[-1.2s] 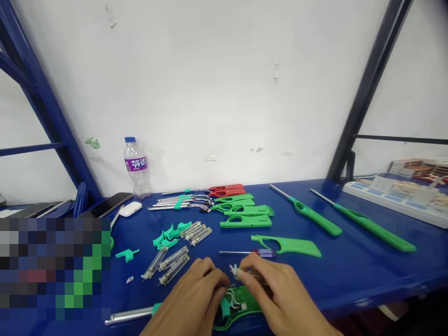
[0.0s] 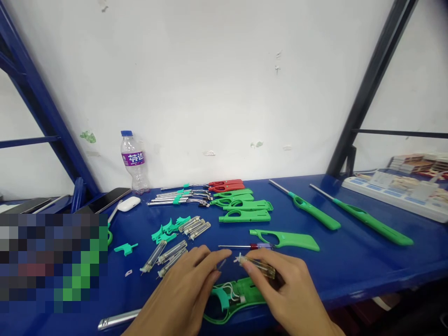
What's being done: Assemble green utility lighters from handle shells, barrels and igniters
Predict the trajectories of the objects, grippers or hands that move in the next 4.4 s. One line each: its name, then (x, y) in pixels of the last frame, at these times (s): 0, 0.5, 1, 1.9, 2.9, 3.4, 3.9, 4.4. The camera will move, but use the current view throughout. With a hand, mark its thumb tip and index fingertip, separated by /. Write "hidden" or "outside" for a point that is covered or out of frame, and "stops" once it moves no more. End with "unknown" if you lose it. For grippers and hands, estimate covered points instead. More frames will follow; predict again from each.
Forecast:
clear gas canister: (257, 266) (257, 272) (253, 272) (252, 269) (249, 269) (249, 273) (249, 271) (249, 276)
left hand: (213, 269)/(230, 250) (222, 268)/(232, 274) (221, 265)/(234, 273) (222, 269)/(233, 271) (215, 266)/(230, 268) (212, 271)/(231, 272) (217, 268)/(231, 272) (219, 273)/(233, 278)
right hand: (244, 260)/(242, 266) (244, 267)/(244, 278) (243, 270)/(239, 277) (243, 266)/(235, 272) (244, 269)/(233, 261) (244, 274)/(229, 261) (248, 272)/(233, 262) (248, 279)/(233, 266)

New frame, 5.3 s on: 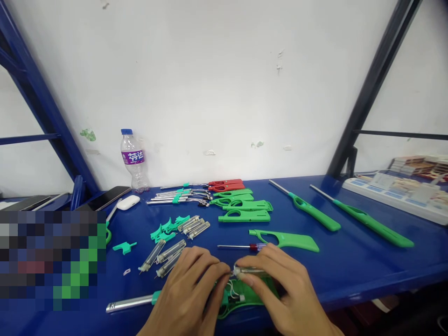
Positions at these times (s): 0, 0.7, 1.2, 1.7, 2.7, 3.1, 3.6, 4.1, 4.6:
green lighter body with metal barrel: (221, 298) (220, 298) (220, 296) (209, 290) (209, 294) (210, 295) (210, 295) (209, 295) (213, 296)
clear gas canister: (252, 273) (248, 277) (251, 278) (253, 274) (256, 285) (256, 285) (258, 289) stops
left hand: (219, 272)/(232, 273) (213, 274)/(229, 281) (213, 275)/(228, 278) (178, 302)/(185, 285) (178, 298)/(193, 288) (179, 299)/(193, 290) (178, 297)/(192, 290) (187, 292)/(198, 287) (204, 297)/(219, 290)
right hand: (244, 271)/(237, 273) (239, 277)/(231, 271) (239, 287)/(236, 276) (247, 274)/(243, 274) (253, 283)/(244, 284) (253, 281)/(245, 284) (254, 286)/(244, 292) (252, 291)/(243, 294) (252, 291)/(244, 295)

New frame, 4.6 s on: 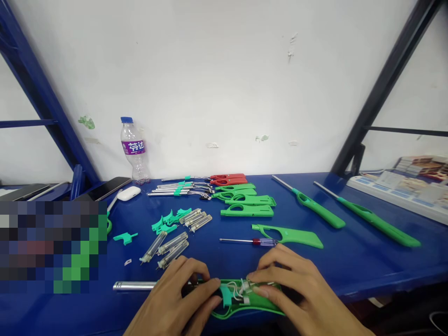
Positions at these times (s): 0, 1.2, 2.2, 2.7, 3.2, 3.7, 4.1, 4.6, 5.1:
clear gas canister: (260, 285) (260, 285) (260, 280) (261, 286) (260, 286) (259, 286) (252, 276) (248, 277) (248, 277)
left hand: (207, 290)/(222, 283) (208, 290)/(222, 284) (210, 291)/(225, 283) (226, 316)/(225, 284) (221, 314)/(237, 283) (227, 313)/(237, 288) (229, 308)/(231, 283) (227, 305)/(233, 280) (197, 295)/(212, 272)
right hand: (255, 285)/(247, 289) (255, 286)/(245, 286) (258, 274)/(247, 280) (257, 283)/(246, 286) (256, 286)/(242, 287) (255, 284)/(252, 297) (246, 275)/(246, 280) (280, 248)/(272, 247) (304, 246)/(297, 231)

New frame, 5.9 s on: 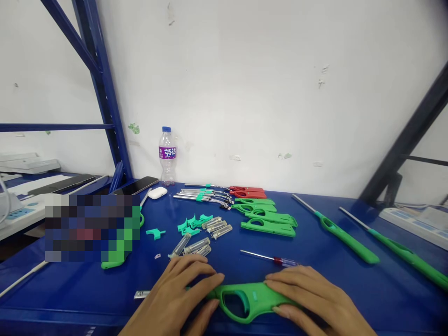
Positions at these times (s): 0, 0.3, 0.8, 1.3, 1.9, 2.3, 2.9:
green lighter body with metal barrel: (223, 300) (224, 295) (231, 296) (231, 295) (232, 295) (229, 295) (227, 301)
green handle cover shell: (258, 299) (266, 287) (269, 266) (262, 271) (263, 269) (263, 269) (259, 295)
left hand: (211, 291)/(227, 276) (209, 290)/(224, 264) (223, 293)/(239, 286) (223, 295)/(241, 290) (222, 295)/(237, 288) (218, 290)/(232, 278) (205, 292)/(227, 272)
right hand: (272, 308)/(261, 285) (292, 292)/(277, 272) (288, 278)/(267, 252) (282, 283)/(263, 258) (282, 281)/(263, 257) (282, 284)/(265, 261) (281, 300)/(263, 282)

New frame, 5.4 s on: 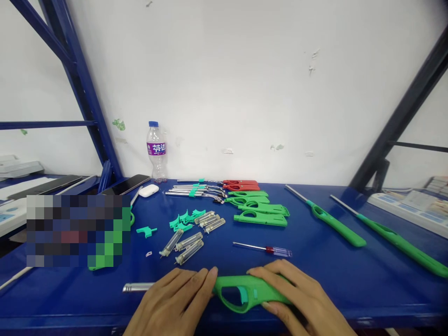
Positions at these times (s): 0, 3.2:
green handle cover shell: (253, 289) (246, 279)
left hand: (185, 297)/(217, 277) (185, 225)/(188, 233)
right hand: (264, 300)/(248, 274) (275, 264)/(264, 259)

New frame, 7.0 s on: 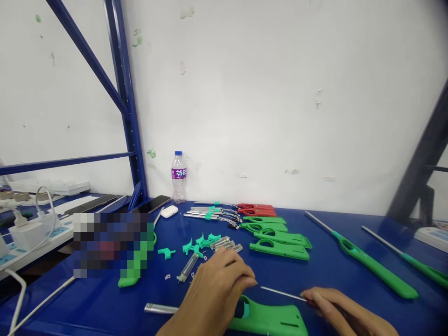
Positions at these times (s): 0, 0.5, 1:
left hand: (250, 278)/(255, 286) (252, 278)/(265, 293) (257, 282)/(268, 294)

